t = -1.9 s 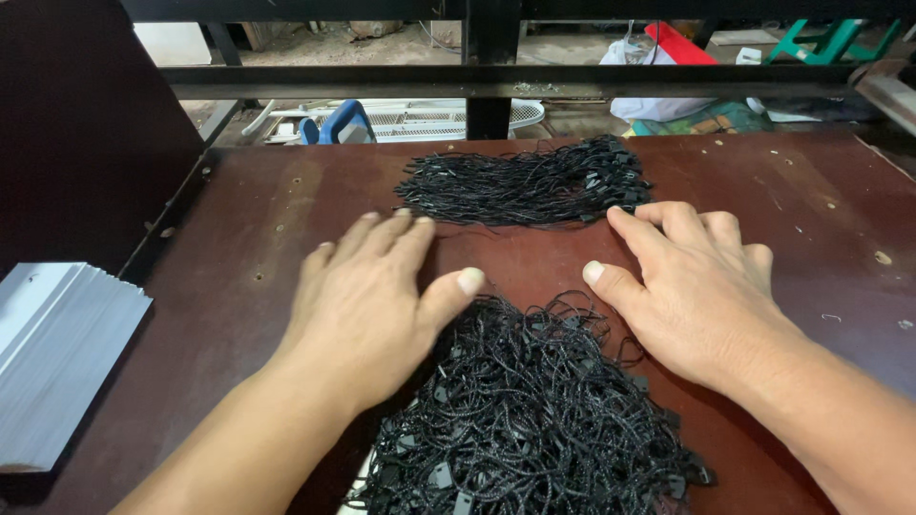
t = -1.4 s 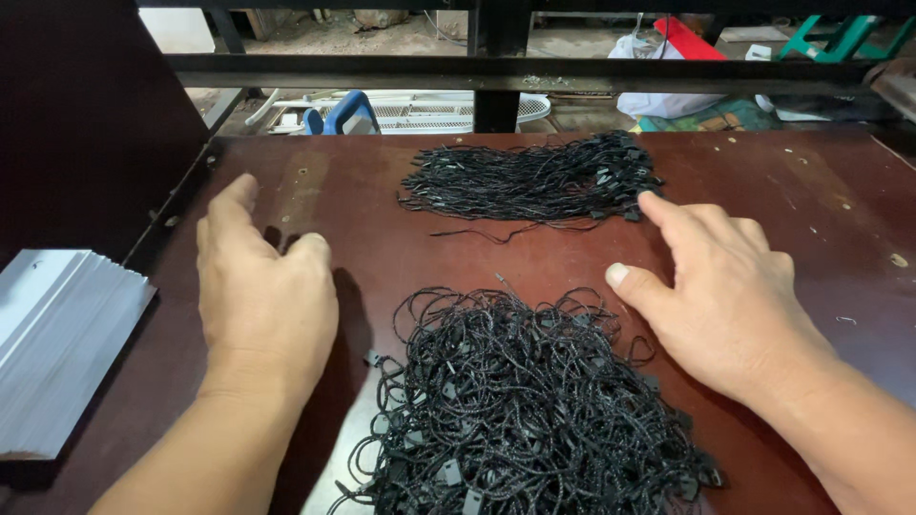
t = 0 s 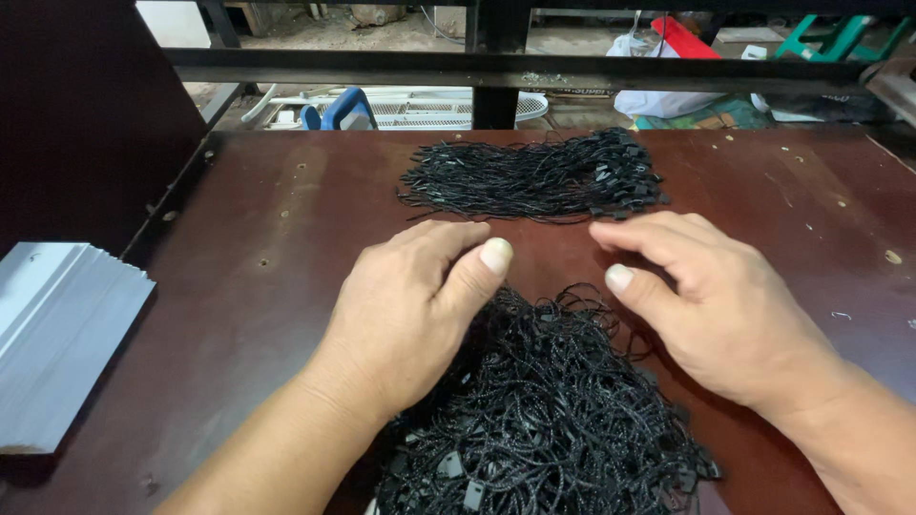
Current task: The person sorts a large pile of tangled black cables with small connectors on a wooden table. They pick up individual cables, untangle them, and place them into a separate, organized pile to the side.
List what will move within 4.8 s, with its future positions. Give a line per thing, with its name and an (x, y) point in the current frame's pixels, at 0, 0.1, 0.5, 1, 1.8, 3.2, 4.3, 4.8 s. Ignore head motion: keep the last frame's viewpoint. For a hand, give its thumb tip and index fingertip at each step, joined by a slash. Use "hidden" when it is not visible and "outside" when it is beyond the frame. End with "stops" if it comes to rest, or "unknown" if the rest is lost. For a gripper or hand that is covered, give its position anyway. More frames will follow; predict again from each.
black cord with small connector: hidden hidden hidden (574, 303) (569, 289) (586, 267) (579, 232) (539, 261)
left hand: (502, 247)/(489, 237) (494, 249)/(484, 247) (502, 264)/(490, 256) (503, 268)/(490, 257) (528, 264)/(528, 209) (540, 284)/(548, 303) (496, 232)/(496, 271) (421, 247)/(424, 272)
right hand: (618, 278)/(597, 233) (614, 291)/(592, 275) (598, 322)/(592, 315) (600, 310)/(612, 332) (604, 301)/(593, 280) (663, 235)/(654, 210) (685, 215)/(684, 224) (668, 255)/(656, 254)

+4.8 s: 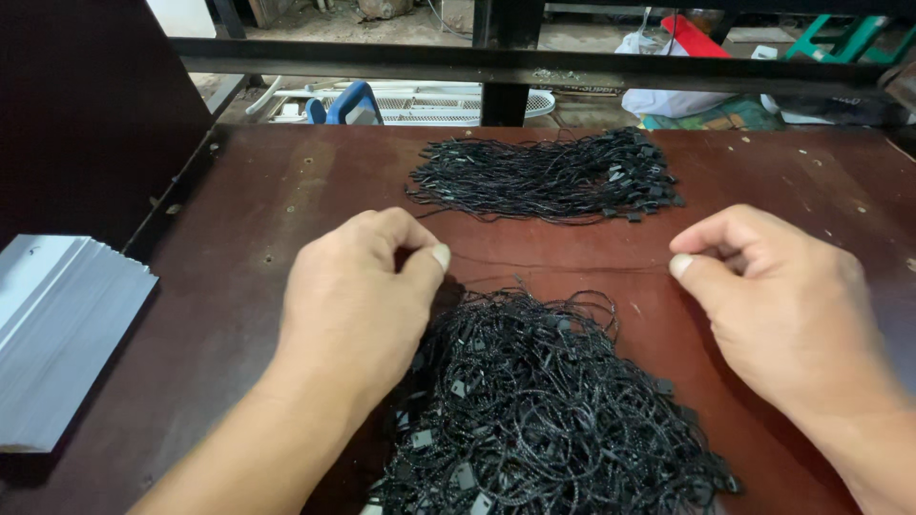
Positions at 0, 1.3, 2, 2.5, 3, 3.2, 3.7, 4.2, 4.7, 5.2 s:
black cord with small connector: (558, 267) (552, 242) (552, 238) (550, 223) (551, 223) (551, 223) hidden hidden hidden hidden
left hand: (435, 250)/(437, 275) (429, 229)/(430, 249) (430, 229)/(428, 225) (495, 268)/(440, 239) (502, 262)/(454, 195) (542, 271)/(533, 230) (530, 260)/(526, 242) (525, 310)/(520, 298) (519, 303)/(515, 293) (518, 300)/(517, 292)
right hand: (689, 263)/(676, 261) (671, 248)/(661, 235) (685, 241)/(674, 245) (649, 256)/(660, 219) (646, 259)/(650, 204) (620, 283)/(585, 242) (632, 298)/(611, 261) (609, 340)/(597, 333) (616, 326)/(615, 343) (618, 355)/(613, 343)

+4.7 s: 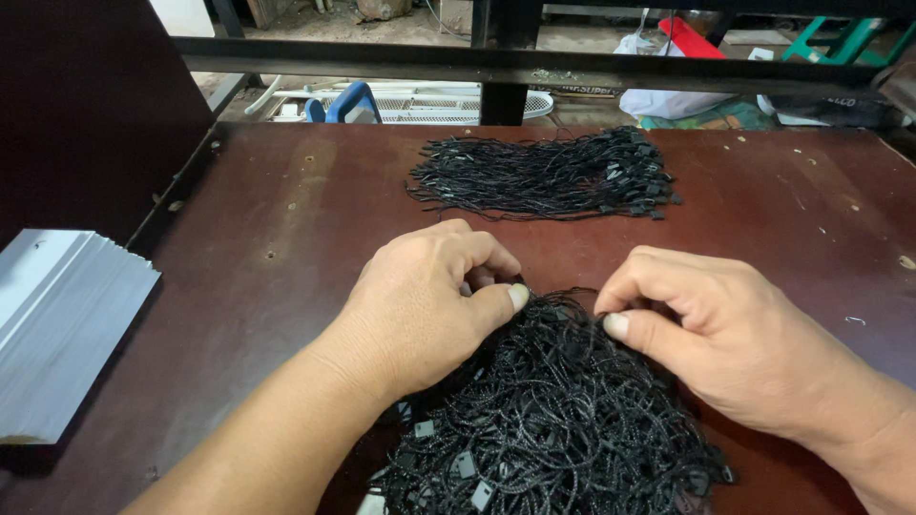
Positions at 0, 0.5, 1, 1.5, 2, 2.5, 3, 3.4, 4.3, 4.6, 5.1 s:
black cord with small connector: hidden hidden hidden (610, 347) (598, 334) (607, 316) (622, 297) (605, 294) (588, 227) (546, 248) (544, 249)
left hand: (518, 295)/(514, 286) (517, 293)/(515, 285) (512, 293)/(513, 284) (513, 293)/(514, 282) (514, 289)/(512, 282) (548, 249)/(555, 238) (612, 305)/(610, 332) (584, 345)/(584, 366) (490, 232)/(489, 265) (421, 237)/(427, 258) (411, 237)/(422, 235)
right hand: (612, 319)/(611, 335) (615, 348)/(610, 336) (639, 349)/(614, 338) (628, 367)/(657, 375) (640, 325)/(615, 348) (612, 317)/(617, 298) (635, 283)/(631, 274) (662, 258)/(653, 259) (701, 231)/(703, 230) (672, 259)/(664, 272) (681, 246)/(666, 250)

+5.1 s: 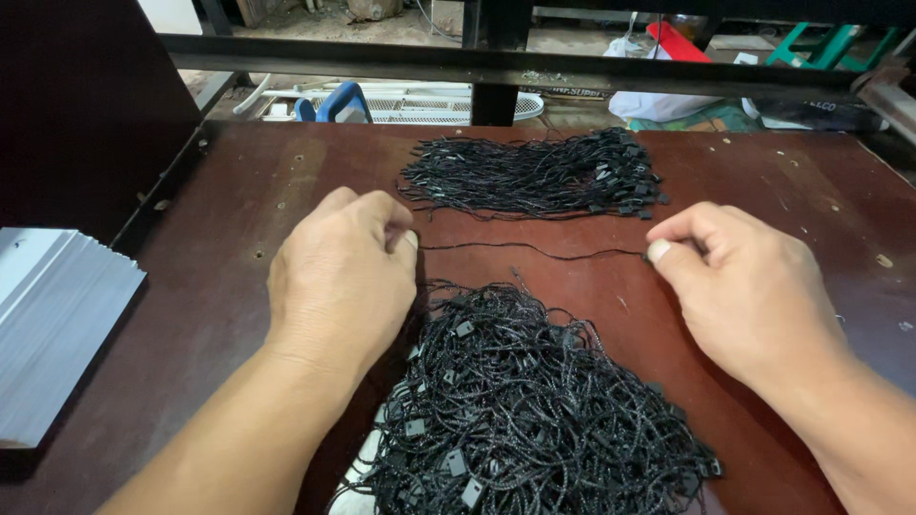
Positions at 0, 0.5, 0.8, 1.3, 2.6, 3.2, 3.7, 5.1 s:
black cord with small connector: (532, 248) (535, 234) (529, 219) (534, 227) hidden hidden hidden hidden
black cord with small connector: hidden hidden hidden hidden (575, 325) (585, 314) (582, 305) (557, 254)
left hand: (401, 236)/(412, 234) (450, 261)/(420, 258) (458, 250)/(418, 223) (512, 267)/(500, 219) (509, 282)/(485, 287) (517, 289)/(508, 283) (546, 296)/(542, 278) (451, 245)/(439, 265)
right hand: (667, 245)/(653, 249) (657, 263)/(638, 251) (627, 260)/(639, 222) (625, 266)/(643, 216) (587, 344)/(584, 352) (634, 323)/(630, 322) (610, 319)/(619, 328) (678, 245)/(683, 249)

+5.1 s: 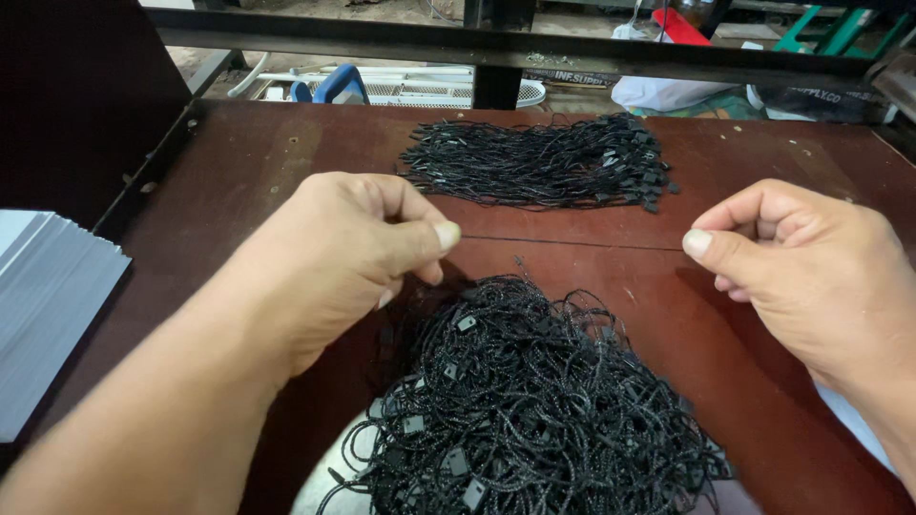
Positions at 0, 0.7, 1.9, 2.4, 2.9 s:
black cord with small connector: (567, 243) (544, 244) (541, 241) (538, 211) (535, 216)
left hand: (455, 232)/(442, 253) (400, 224)/(419, 220) (444, 265)/(429, 265) (483, 258)/(430, 210) (478, 246)/(426, 204)
right hand: (691, 235)/(696, 239) (722, 239)/(692, 225) (656, 277)/(647, 241) (636, 272)/(642, 222) (632, 265)/(639, 215)

